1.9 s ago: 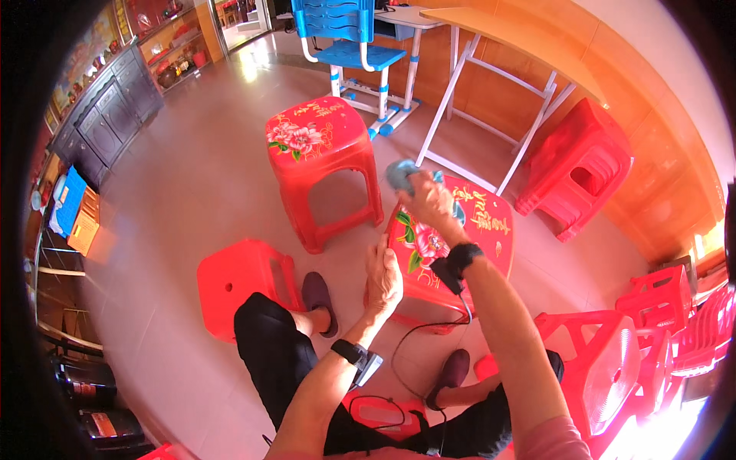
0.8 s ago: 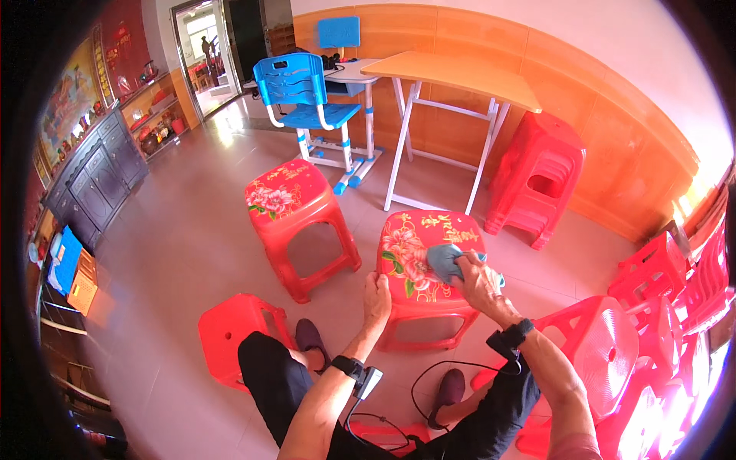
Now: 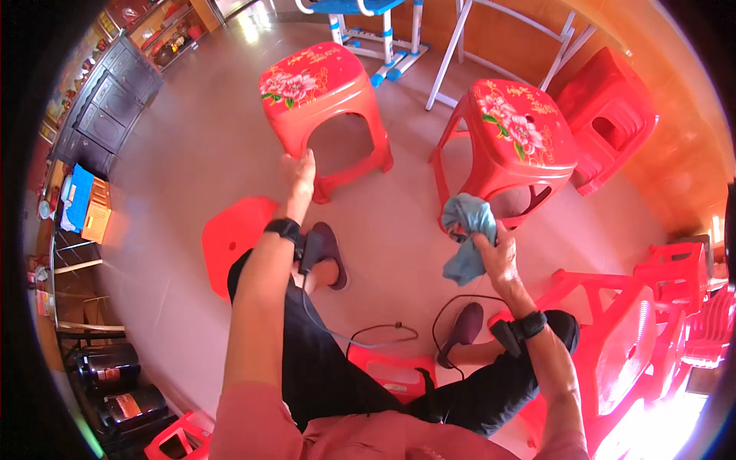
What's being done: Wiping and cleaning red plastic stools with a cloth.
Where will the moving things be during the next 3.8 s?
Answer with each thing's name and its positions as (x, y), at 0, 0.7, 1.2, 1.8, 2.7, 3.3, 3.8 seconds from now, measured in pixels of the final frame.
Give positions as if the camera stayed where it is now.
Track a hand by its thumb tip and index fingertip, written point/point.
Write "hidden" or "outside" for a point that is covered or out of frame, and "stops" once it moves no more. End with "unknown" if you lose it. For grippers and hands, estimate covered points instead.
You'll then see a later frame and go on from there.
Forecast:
light blue cloth: (468, 233) (462, 238) (464, 240) (456, 238) (448, 225) (434, 149) (436, 166)
red floral plastic stool: (324, 113) (352, 118) (359, 120) (391, 147) (568, 260) (522, 170) (580, 205)
left hand: (305, 149)/(294, 152) (304, 125)/(284, 125) (289, 109)/(287, 119) (312, 148)/(338, 163) (374, 179)/(371, 160) (382, 198)/(383, 169) (381, 193)/(384, 163)
right hand: (476, 234)/(481, 228) (471, 235)/(466, 232) (471, 238)/(466, 233) (463, 234)/(460, 232) (447, 232)/(455, 229) (437, 143)/(448, 137) (438, 167)/(447, 163)

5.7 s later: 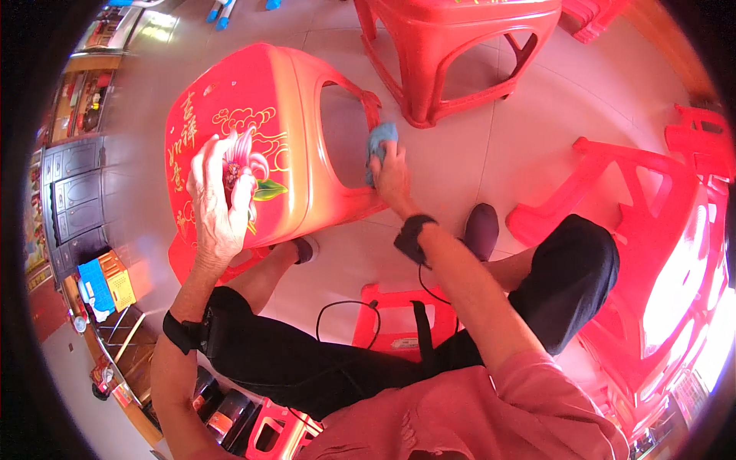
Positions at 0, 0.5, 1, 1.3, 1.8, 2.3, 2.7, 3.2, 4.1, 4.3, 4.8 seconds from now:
light blue cloth: (379, 146) (381, 122) (384, 190) (387, 188) (368, 197) (309, 162) (323, 220) (360, 158) (296, 232) (332, 152) (395, 150)
red floral plastic stool: (265, 149) (271, 146) (260, 156) (262, 156) (260, 160) (255, 166) (261, 157) (260, 164) (266, 177) (266, 174) (281, 171)
left hand: (243, 174)/(227, 136) (241, 176)/(227, 137) (237, 172)/(222, 137) (245, 167)/(226, 134) (258, 158)/(236, 127) (264, 136)/(240, 113) (270, 122)/(245, 109) (273, 118)/(242, 109) (260, 164)/(229, 126) (256, 162)/(231, 130) (253, 169)/(232, 137)
right hand: (372, 156)/(383, 144) (384, 114)/(392, 102) (388, 177)/(395, 171) (387, 189)/(391, 190) (379, 179)/(367, 190) (306, 163)/(331, 139) (332, 225)/(344, 204) (346, 169)/(373, 152) (297, 267)/(306, 239) (318, 192)/(339, 163) (396, 139)/(407, 137)

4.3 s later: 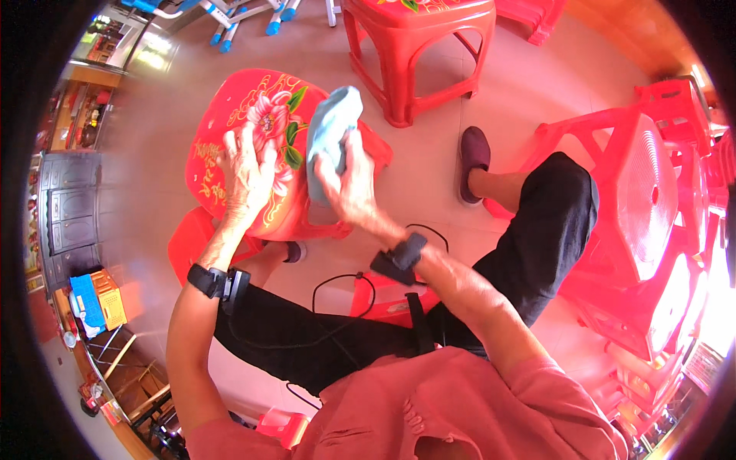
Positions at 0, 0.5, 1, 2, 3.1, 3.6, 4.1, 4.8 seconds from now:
light blue cloth: (330, 132) (377, 154) (382, 159) (361, 221) (366, 171) (291, 85) (251, 181) (258, 73)
red floral plastic stool: (276, 155) (288, 153) (289, 152) (281, 152) (270, 153) (274, 152) (282, 140) (273, 155)
left hand: (269, 145)/(252, 118) (267, 149)/(252, 124) (258, 154)/(245, 129) (278, 138)/(258, 107) (276, 136)/(260, 112) (238, 137)/(220, 125) (213, 156)/(198, 154) (210, 168)/(201, 161)
right hand: (319, 161)/(335, 142) (377, 143)/(386, 143) (381, 149)/(394, 149) (364, 207)/(373, 210) (368, 162)/(373, 159) (301, 95)/(304, 67) (259, 192)/(250, 165) (237, 95)/(253, 68)

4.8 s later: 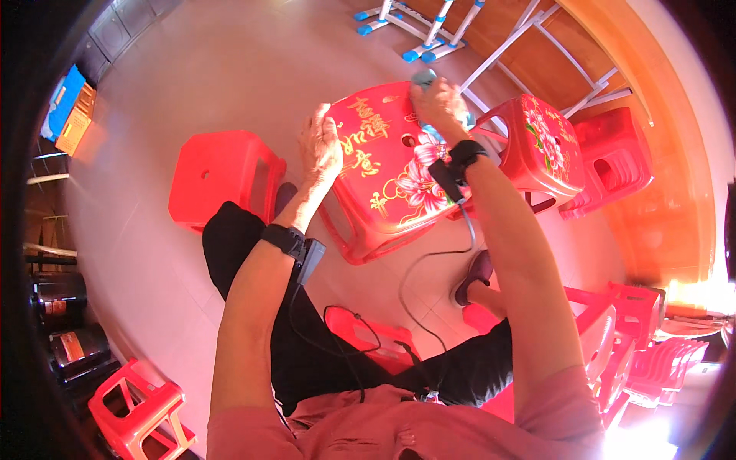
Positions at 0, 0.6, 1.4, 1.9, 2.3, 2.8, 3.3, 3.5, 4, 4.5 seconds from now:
light blue cloth: (432, 97) (379, 203) (476, 138) (477, 174) (430, 243) (467, 207) (453, 230) (472, 183) (428, 255) (433, 222)
red floral plastic stool: (389, 163) (391, 156) (416, 166) (429, 170) (440, 172) (428, 173) (426, 171) (431, 175) stops
left hand: (330, 118)/(325, 103) (312, 95)/(315, 102) (345, 197)/(322, 207) (427, 174)/(440, 144) (433, 174)/(451, 150) (429, 170)/(443, 142) stops
right hand: (406, 94)/(428, 87) (385, 236)/(376, 202) (474, 159)/(479, 148) (478, 177)/(487, 170) (436, 234)/(438, 234) (441, 217)/(474, 211) (452, 231)/(466, 227) (479, 187)/(477, 182) (436, 239)/(437, 243) (434, 227)/(437, 227)

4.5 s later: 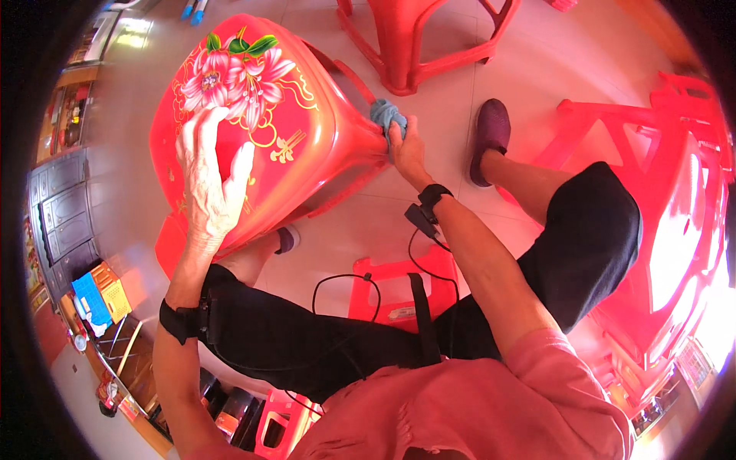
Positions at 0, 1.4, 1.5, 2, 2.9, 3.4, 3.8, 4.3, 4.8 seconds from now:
light blue cloth: (388, 118) (293, 213) (285, 232) (385, 148) (393, 141) (329, 219) (401, 156) (340, 120) (335, 77)
red floral plastic stool: (260, 132) (254, 149) (251, 152) (235, 170) (248, 161) (256, 145) (257, 138) (244, 144) (255, 170)
left hand: (243, 143)/(224, 105) (268, 115)/(229, 90) (265, 117)/(226, 92) (241, 128)/(205, 106) (251, 120)/(217, 95) (256, 109)/(221, 84) (259, 108)/(224, 82) (254, 104)/(216, 82) (258, 136)/(220, 112)
right hand: (390, 125)/(398, 119) (289, 237)/(300, 207) (293, 253)/(285, 231) (382, 149)/(396, 137) (395, 141)/(402, 133) (329, 211)/(332, 217) (402, 148)/(401, 146) (321, 140)/(347, 110) (335, 99)/(343, 60)

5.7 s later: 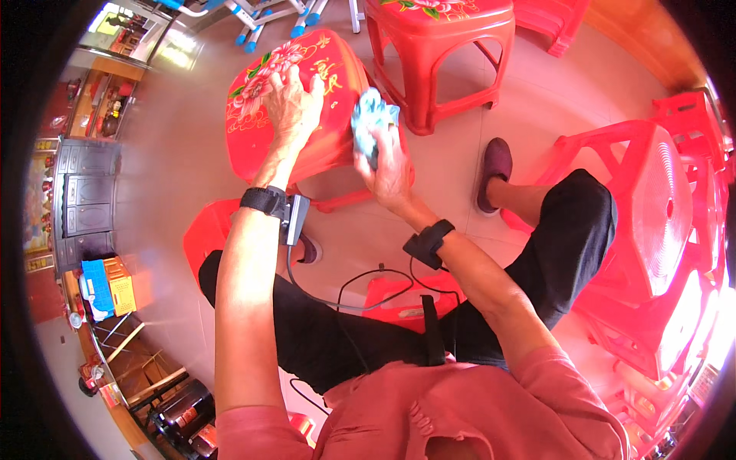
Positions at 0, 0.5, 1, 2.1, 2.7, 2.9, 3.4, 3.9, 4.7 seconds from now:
light blue cloth: (371, 122) (358, 88) (400, 145) (423, 187) (413, 196) (411, 201) (395, 193) (348, 177) (366, 132)
red floral plastic stool: (308, 113) (314, 117) (317, 115) (327, 110) (315, 117) (323, 116) (314, 117) (308, 113) (310, 110)
left hand: (318, 79)/(293, 66) (316, 82)/(294, 69) (314, 84)/(293, 69) (329, 74)/(310, 62) (319, 76)/(295, 61) (329, 73)/(304, 58) (322, 78)/(300, 61) (324, 77)/(303, 64) (271, 161)/(258, 143)
right hand: (359, 152)/(372, 125) (366, 117)/(362, 93) (403, 168)/(403, 150) (424, 184)/(429, 181) (416, 184)/(409, 183) (414, 194)/(415, 193) (393, 178)/(391, 180) (344, 162)/(346, 156) (367, 113)/(372, 107)

